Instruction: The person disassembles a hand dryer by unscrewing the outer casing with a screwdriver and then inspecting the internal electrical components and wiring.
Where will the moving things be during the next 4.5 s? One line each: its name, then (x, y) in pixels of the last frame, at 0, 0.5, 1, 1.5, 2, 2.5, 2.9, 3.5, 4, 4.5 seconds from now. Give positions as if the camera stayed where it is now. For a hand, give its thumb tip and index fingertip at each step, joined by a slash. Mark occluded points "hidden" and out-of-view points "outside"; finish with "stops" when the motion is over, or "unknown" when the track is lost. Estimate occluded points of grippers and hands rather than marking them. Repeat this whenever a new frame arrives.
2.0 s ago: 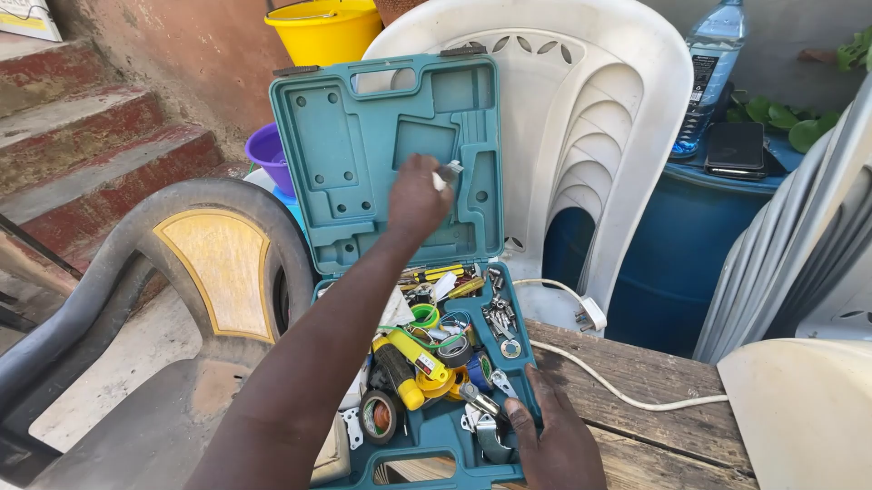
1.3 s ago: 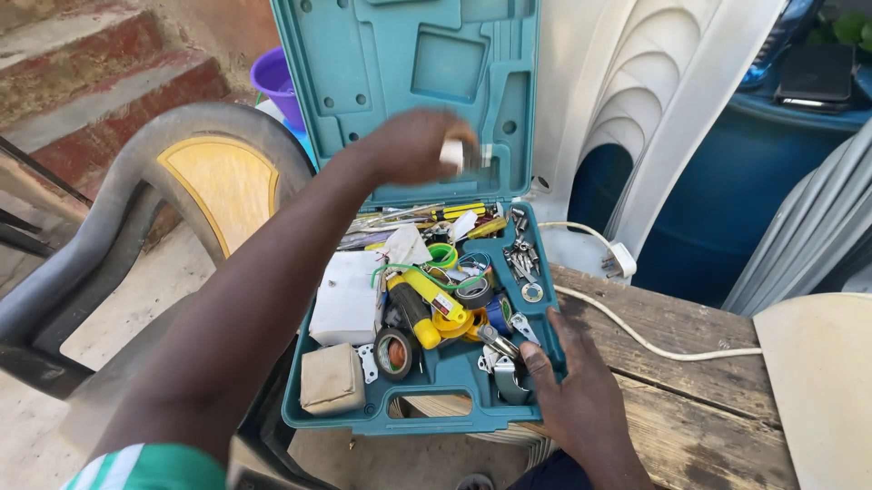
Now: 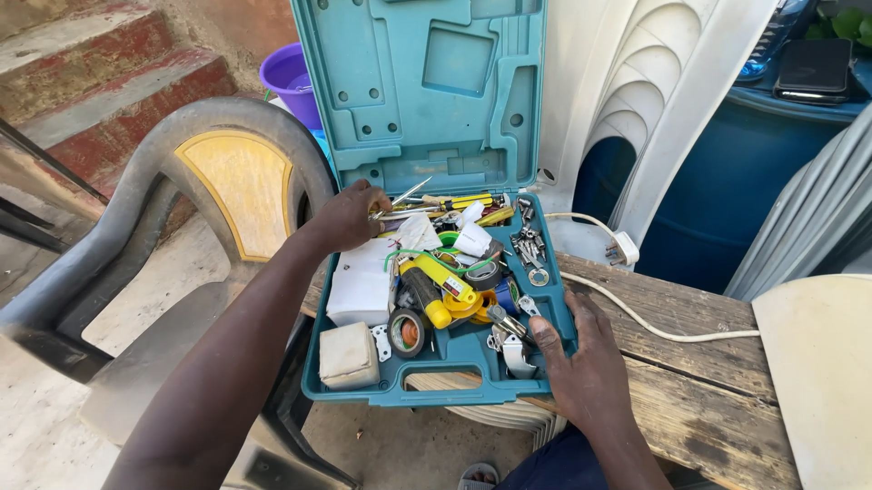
clear-handled tester screwdriver: (398, 201) (342, 171) outside outside outside outside outside outside outside outside
left hand: (380, 226)/(390, 210) (342, 183)/(345, 157) outside outside outside outside outside outside outside outside
right hand: (538, 324)/(568, 293) (617, 360)/(623, 334) outside outside outside outside outside outside outside outside

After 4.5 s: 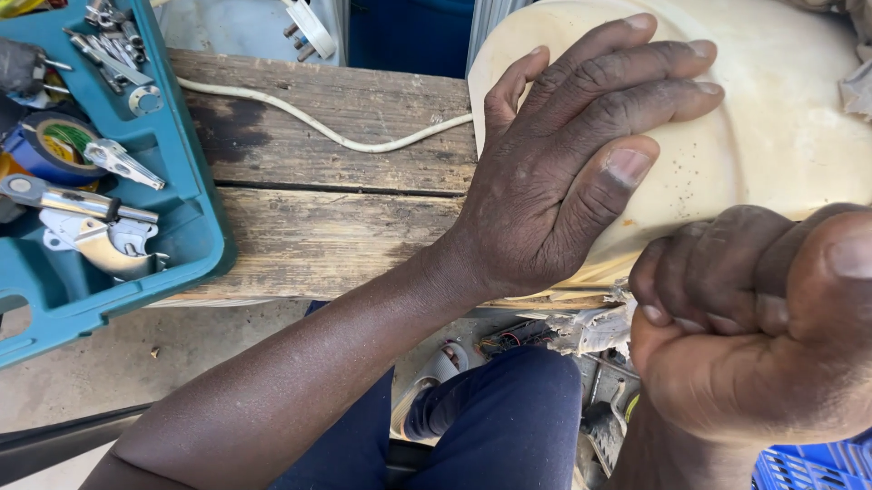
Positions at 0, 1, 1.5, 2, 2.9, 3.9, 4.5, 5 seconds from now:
clear-handled tester screwdriver: (620, 293) (650, 274) (606, 280) (615, 288) (620, 297) (625, 295) (618, 290) (612, 305)
right hand: (832, 243)/(774, 314) (681, 235)/(714, 211) (630, 218)/(693, 219) (607, 259)/(685, 230) (634, 258)/(682, 255) (636, 240)/(736, 231) (613, 262)/(673, 232) (636, 304)/(628, 280)

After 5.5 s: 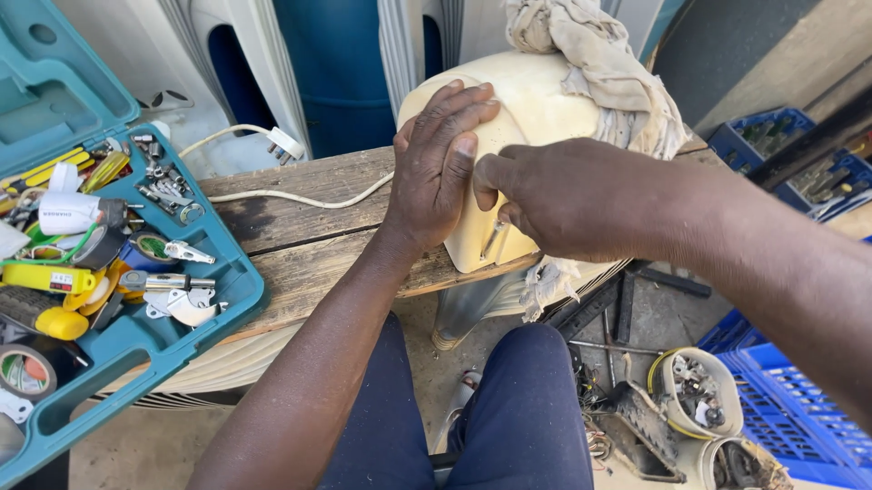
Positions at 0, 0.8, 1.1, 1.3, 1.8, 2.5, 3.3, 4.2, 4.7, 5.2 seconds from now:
clear-handled tester screwdriver: (500, 226) (497, 240) (501, 232) (501, 242) (515, 241) (581, 267) (575, 289) (579, 299) (643, 254) (755, 172)
dirty off-white rag: (606, 75) (606, 75) (606, 75) (606, 75) (606, 75) (606, 75) (606, 75) (606, 75) (606, 75) (734, 59)
left hand: (469, 140)/(496, 109) (465, 142)/(491, 111) (463, 141)/(489, 109) (464, 141)/(490, 110) (486, 251)/(492, 236) (488, 257)/(492, 241) (486, 259)/(494, 248) (489, 257)/(493, 253) (493, 262)/(488, 261) (484, 268)/(486, 257)
right hand: (502, 222)/(490, 215) (466, 201)/(521, 167) (521, 227)/(477, 211) (487, 186)/(511, 165) (498, 203)/(508, 181) (619, 285)/(595, 262) (606, 300)/(597, 284) (609, 320)/(603, 299) (664, 253)/(665, 242) (822, 36)/(821, 25)

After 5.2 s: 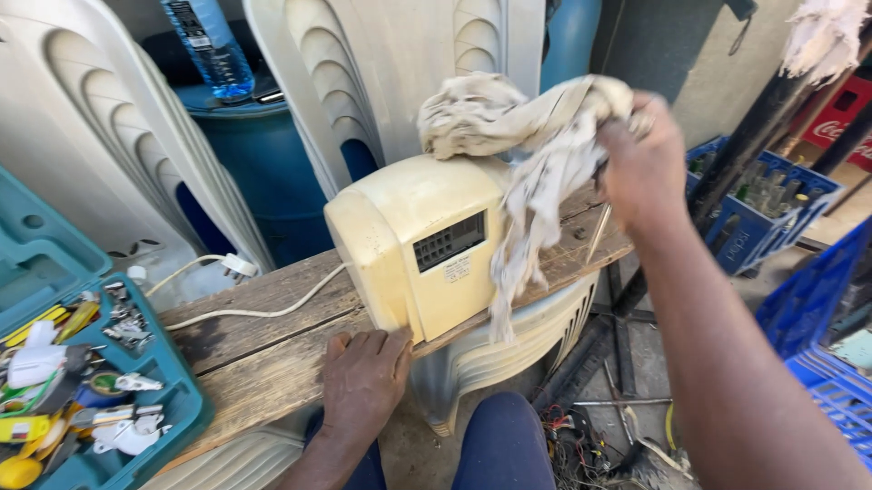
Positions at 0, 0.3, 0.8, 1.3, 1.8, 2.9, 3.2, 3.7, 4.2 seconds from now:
clear-handled tester screwdriver: (601, 225) (608, 191) (587, 222) (536, 240) (518, 241) (498, 232) (513, 228) (522, 229) (522, 211)
dirty off-white rag: (545, 143) (567, 147) (543, 271) stops
left hand: (408, 346)/(407, 335) (407, 344)/(406, 332) (411, 308)/(401, 296) (409, 207)/(407, 198) (405, 215)/(403, 195) stops
right hand: (603, 116)/(605, 108) (585, 90)/(597, 79) (617, 146)/(602, 184) (572, 172)/(559, 215) (543, 176)/(528, 201) (537, 176)/(528, 210) (543, 158)/(556, 197) (568, 183)/(548, 201) (506, 210)/(536, 191)

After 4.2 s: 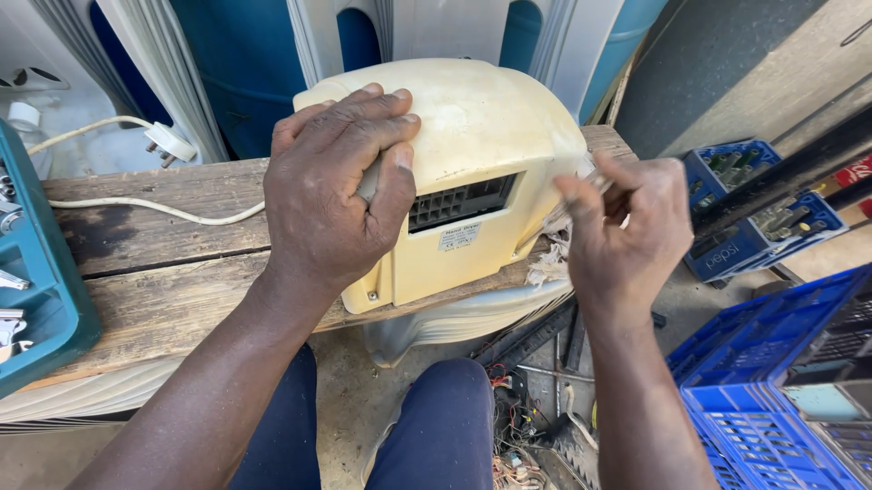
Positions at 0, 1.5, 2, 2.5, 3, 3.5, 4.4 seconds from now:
clear-handled tester screwdriver: (579, 195) (546, 232) (551, 218) (554, 238) (555, 237) (552, 245) (568, 238)
left hand: (409, 153)/(413, 118) (400, 156)/(411, 127) (397, 156)/(413, 131) (394, 157)/(410, 129) (394, 156)/(409, 128) (395, 154)/(410, 127) (391, 155)/(416, 136)
right hand: (561, 190)/(605, 171) (547, 212)/(567, 212) (544, 169)/(589, 170) (546, 181)/(610, 182) (588, 216)/(559, 173) (575, 215)/(557, 185) (586, 193)/(571, 166)

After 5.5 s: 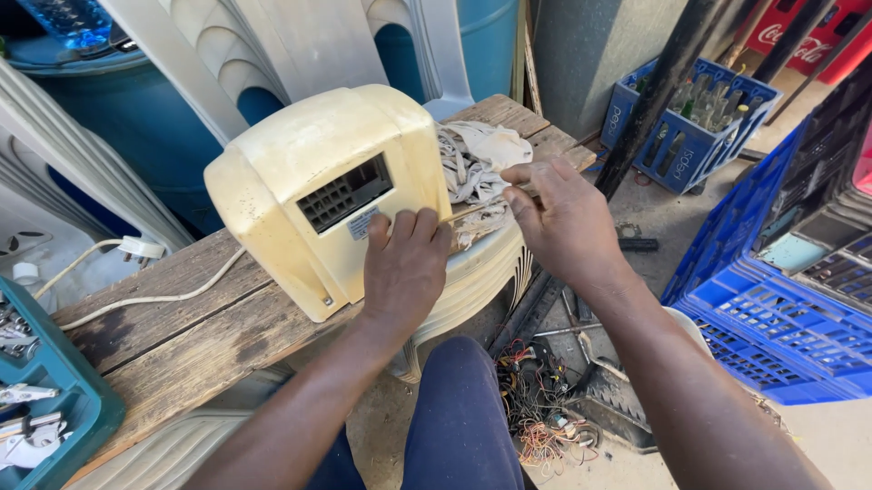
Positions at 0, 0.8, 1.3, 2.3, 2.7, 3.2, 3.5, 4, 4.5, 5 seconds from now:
clear-handled tester screwdriver: (493, 203) (509, 250) (500, 267) (463, 180) (448, 179) (437, 174) (443, 176) (455, 186) (519, 210) (521, 248)
left hand: (437, 243)/(442, 232) (436, 230)/(433, 234) (439, 236)/(430, 228) (458, 278)/(439, 233) (456, 275)/(441, 231) (458, 275)/(443, 231) (455, 273)/(443, 230) (460, 276)/(442, 228) (457, 276)/(445, 238) (432, 264)/(435, 240)
right hand: (508, 192)/(507, 174) (537, 260)/(536, 258) (523, 279)/(519, 274) (462, 158)/(474, 112) (449, 150)/(452, 106) (428, 147)/(427, 114) (440, 148)/(434, 117) (468, 172)/(433, 132) (558, 196)/(537, 184) (561, 249)/(550, 239)

